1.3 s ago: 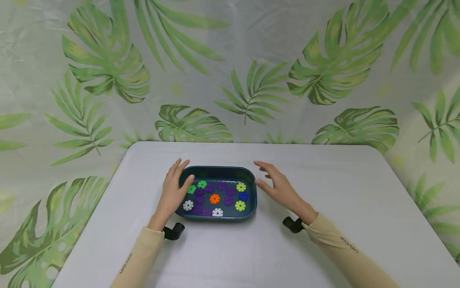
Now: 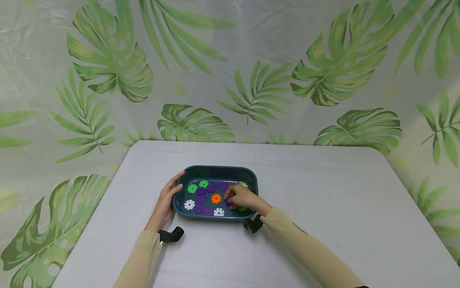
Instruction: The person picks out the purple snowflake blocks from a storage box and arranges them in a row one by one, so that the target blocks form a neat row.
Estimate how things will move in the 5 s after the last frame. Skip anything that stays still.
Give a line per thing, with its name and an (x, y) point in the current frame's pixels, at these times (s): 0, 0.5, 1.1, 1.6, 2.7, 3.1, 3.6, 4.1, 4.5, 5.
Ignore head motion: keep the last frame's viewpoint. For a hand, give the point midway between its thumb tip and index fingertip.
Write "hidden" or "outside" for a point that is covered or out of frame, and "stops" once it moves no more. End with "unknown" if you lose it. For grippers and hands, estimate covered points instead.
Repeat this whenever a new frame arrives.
purple snowflake block: (230, 201) (229, 196) (270, 190) (267, 193) stops
purple snowflake block: (233, 191) (233, 191) (233, 191) (233, 191) (232, 193) (234, 187) (280, 192) stops
right hand: (230, 199) (232, 188) (275, 185) (265, 176) (232, 192) (240, 182) (285, 187) (265, 175) (229, 176) (224, 184)

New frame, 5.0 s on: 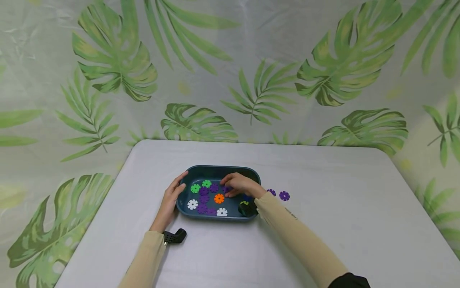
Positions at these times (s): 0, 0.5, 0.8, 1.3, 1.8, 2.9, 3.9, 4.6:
purple snowflake block: (227, 189) (227, 187) (249, 180) (298, 190) (297, 197) stops
purple snowflake block: (211, 211) (211, 211) (211, 211) (211, 211) (211, 211) (210, 211) (218, 200) (303, 191)
right hand: (227, 184) (230, 182) (252, 175) (301, 185) (295, 186) (210, 202) (221, 193) (305, 186)

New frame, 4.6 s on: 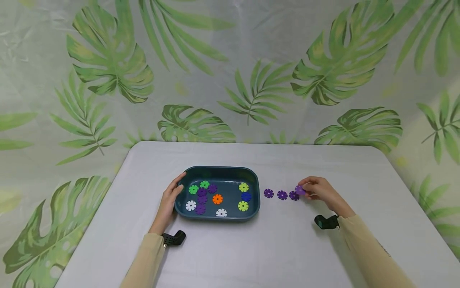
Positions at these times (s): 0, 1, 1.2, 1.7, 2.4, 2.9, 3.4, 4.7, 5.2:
purple snowflake block: (201, 209) (201, 209) (201, 209) (199, 209) (212, 200) (274, 182) (320, 194) stops
right hand: (302, 185) (239, 183) (217, 193) (200, 203) (216, 194) (277, 176) (322, 189) (217, 179) (213, 184)

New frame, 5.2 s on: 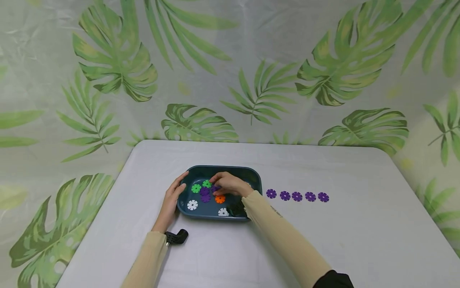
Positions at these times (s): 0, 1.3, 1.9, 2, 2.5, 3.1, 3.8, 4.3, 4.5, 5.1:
purple snowflake block: (214, 190) (324, 190) (335, 197) stops
purple snowflake block: (205, 192) (205, 192) (205, 192) (205, 192) (205, 192) (205, 192) (218, 185) (299, 179) (333, 185) (349, 198)
right hand: (216, 183) (325, 184) (334, 187) (324, 181) (247, 172) (206, 185) (220, 181) (299, 174) (332, 181) (349, 189)

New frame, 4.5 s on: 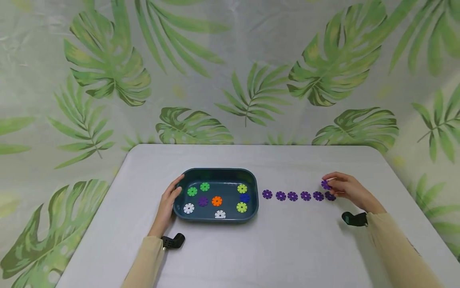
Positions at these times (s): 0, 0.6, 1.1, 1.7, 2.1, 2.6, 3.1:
purple snowflake block: (326, 184) (343, 196) stops
purple snowflake block: (203, 202) (203, 202) (203, 202) (203, 202) (202, 202) (212, 192) (283, 180)
right hand: (326, 180) (343, 187) (278, 171) (209, 187) (202, 197) (213, 186) (283, 175)

